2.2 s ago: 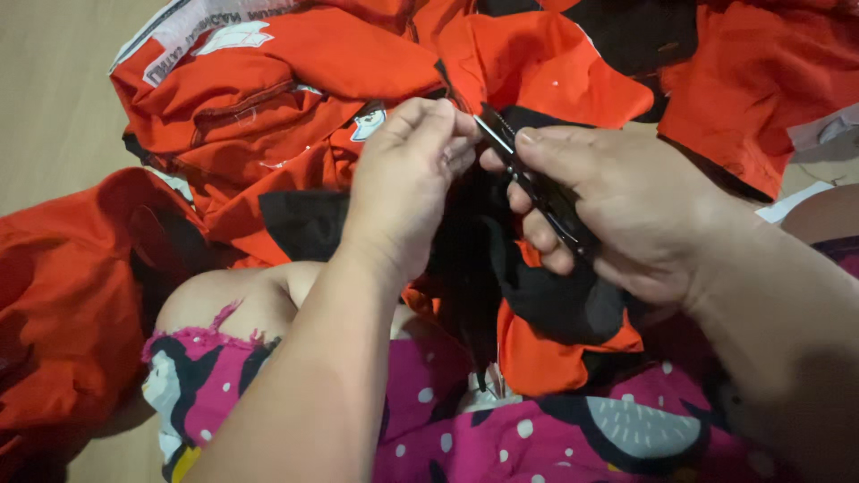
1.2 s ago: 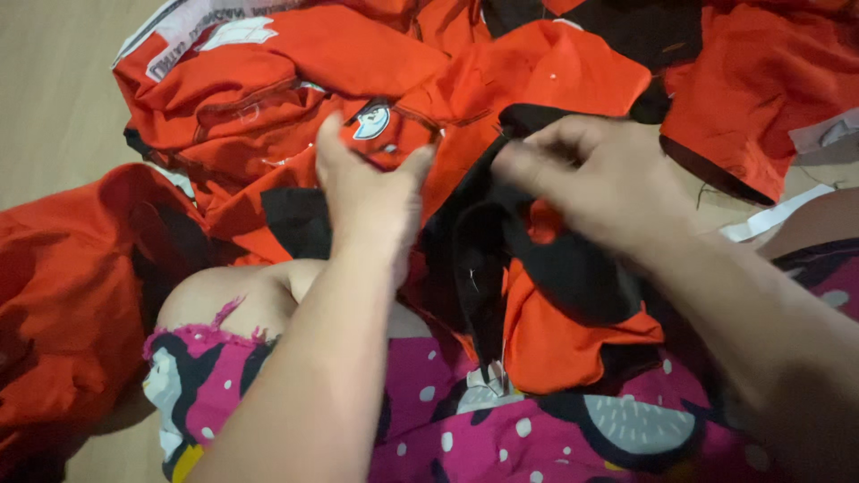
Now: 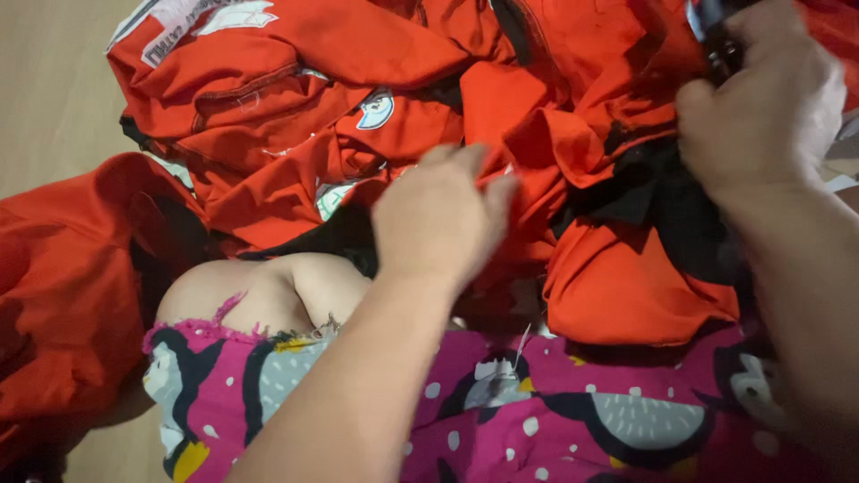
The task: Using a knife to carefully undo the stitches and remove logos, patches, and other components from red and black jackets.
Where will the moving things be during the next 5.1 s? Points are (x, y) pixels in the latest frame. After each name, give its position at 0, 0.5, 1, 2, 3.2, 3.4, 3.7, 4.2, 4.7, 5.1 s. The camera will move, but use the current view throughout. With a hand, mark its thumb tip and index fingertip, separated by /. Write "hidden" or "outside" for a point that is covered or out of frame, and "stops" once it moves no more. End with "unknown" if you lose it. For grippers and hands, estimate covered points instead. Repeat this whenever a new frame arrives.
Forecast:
black thread snips: (718, 43) (636, 117) (705, 83) (556, 147) (679, 109) (654, 133) (749, 59) (695, 85) (589, 118) (604, 117)
red and black jacket with blue sleeve logo: (591, 181) (578, 180) (571, 164) (551, 191) (548, 186) (542, 182) (542, 149) (546, 165) (545, 197) (520, 161)
left hand: (512, 188)/(483, 158) (512, 202)/(496, 207) (419, 143)/(424, 138) (566, 243)/(543, 243) (506, 205)/(471, 196) (441, 46)/(451, 60) outside/(331, 7) (503, 158)/(486, 61) (557, 139)/(541, 154) (356, 23)/(372, 12)
right hand: (706, 92)/(716, 43) (636, 149)/(634, 113) (694, 154)/(691, 101) (581, 168)/(550, 133) (626, 134)/(634, 132) (592, 191)/(602, 151) (694, 78)/(708, 86) (646, 106)/(660, 105) (561, 123)/(552, 117) (627, 146)/(649, 120)

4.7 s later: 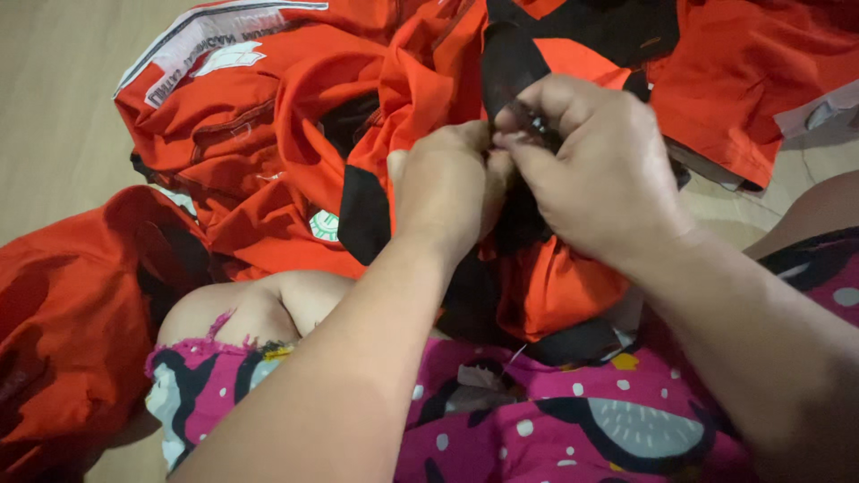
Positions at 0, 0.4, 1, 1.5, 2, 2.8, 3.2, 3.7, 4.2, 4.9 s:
black thread snips: (538, 125) (556, 123) (578, 121) (594, 120) (490, 100) (469, 116) (456, 126) (486, 91) (455, 175) (545, 78)
red and black jacket with blue sleeve logo: (510, 201) (486, 170) (504, 146) (434, 153) (397, 174) (448, 173) (384, 109) (390, 183) (348, 132) (409, 152)
left hand: (517, 147)/(507, 162) (321, 55)/(338, 44) (469, 79)/(478, 88) (240, 44)/(314, 24) (266, 25)/(343, 19) (448, 185)/(393, 157) (478, 168)/(492, 139) (446, 243)/(439, 235) (439, 130)/(457, 143) (304, 63)/(353, 36)
right hand: (513, 132)/(505, 126) (586, 148)/(605, 122) (648, 32)/(644, 26) (553, 135)/(566, 138) (442, 148)/(427, 121) (481, 175)/(488, 175) (440, 213)/(411, 85) (476, 160)/(447, 139) (396, 205)/(390, 174) (468, 112)/(493, 20)

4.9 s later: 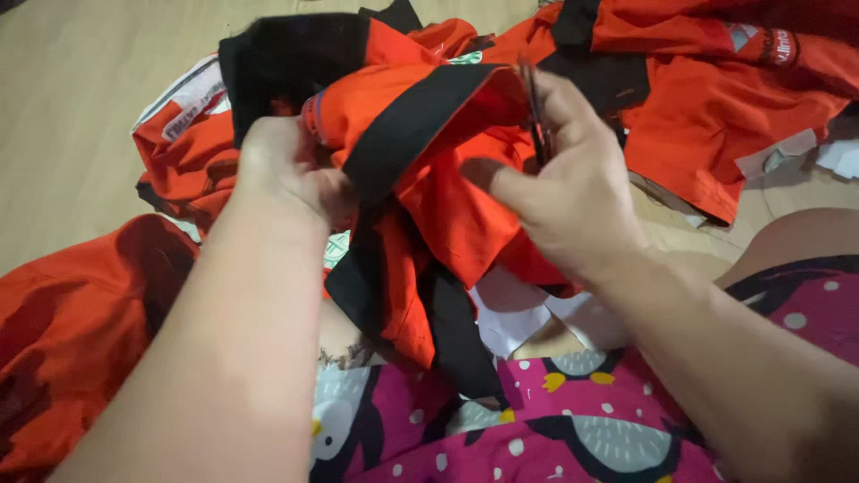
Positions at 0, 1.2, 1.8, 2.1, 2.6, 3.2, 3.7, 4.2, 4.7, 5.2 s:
black thread snips: (540, 131) (620, 103) (618, 81) (604, 112) (627, 113) (620, 117) (616, 118) (548, 167) (542, 172) (536, 176)
red and black jacket with blue sleeve logo: (416, 188) (457, 199) (489, 185) (493, 202) (480, 219) (469, 218) (478, 215) (470, 219) (468, 225) (465, 227)
left hand: (323, 107)/(368, 84) (432, 117)/(459, 130) (456, 84)/(460, 81) (474, 114)/(459, 57) (572, 176)/(509, 190) (532, 183)/(549, 170) (533, 144)/(496, 165) (502, 153)/(505, 171) (497, 141)/(508, 162) (497, 138)/(506, 159)
right hand: (472, 157)/(495, 82) (580, 120)/(594, 144) (587, 93)/(576, 128) (548, 125)/(561, 133) (562, 135)/(576, 132) (558, 141)/(570, 136) (568, 138)/(576, 153) (544, 187)/(525, 202) (545, 179)/(524, 216) (548, 174)/(566, 210)

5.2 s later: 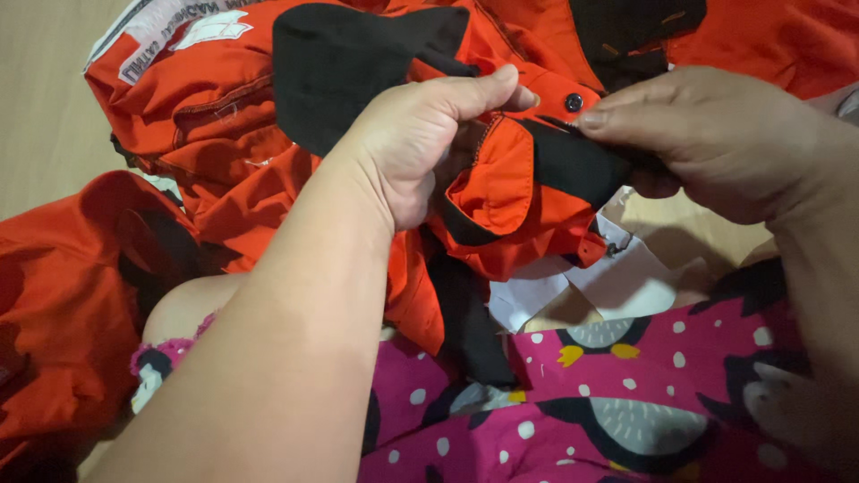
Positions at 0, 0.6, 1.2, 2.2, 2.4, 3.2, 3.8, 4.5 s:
black thread snips: (564, 125) (531, 121) (548, 121) (528, 133) (555, 122) (637, 87) (628, 184) (636, 184)
red and black jacket with blue sleeve logo: (476, 188) (476, 189) (475, 187) (471, 194) (471, 190) (465, 199) (430, 193) (426, 220)
left hand: (519, 75)/(529, 103) (521, 79)/(530, 111) (521, 71)/(539, 103) (512, 79)/(524, 113) (504, 82)/(514, 112) (410, 163)/(414, 202) (269, 122)/(268, 93) (389, 186)/(377, 162)
right hand: (578, 122)/(599, 167) (555, 123)/(547, 156) (566, 121)/(572, 165) (539, 131)/(526, 174) (532, 140)/(503, 153) (611, 101)/(625, 108) (636, 145)/(652, 114) (509, 234)/(470, 162)

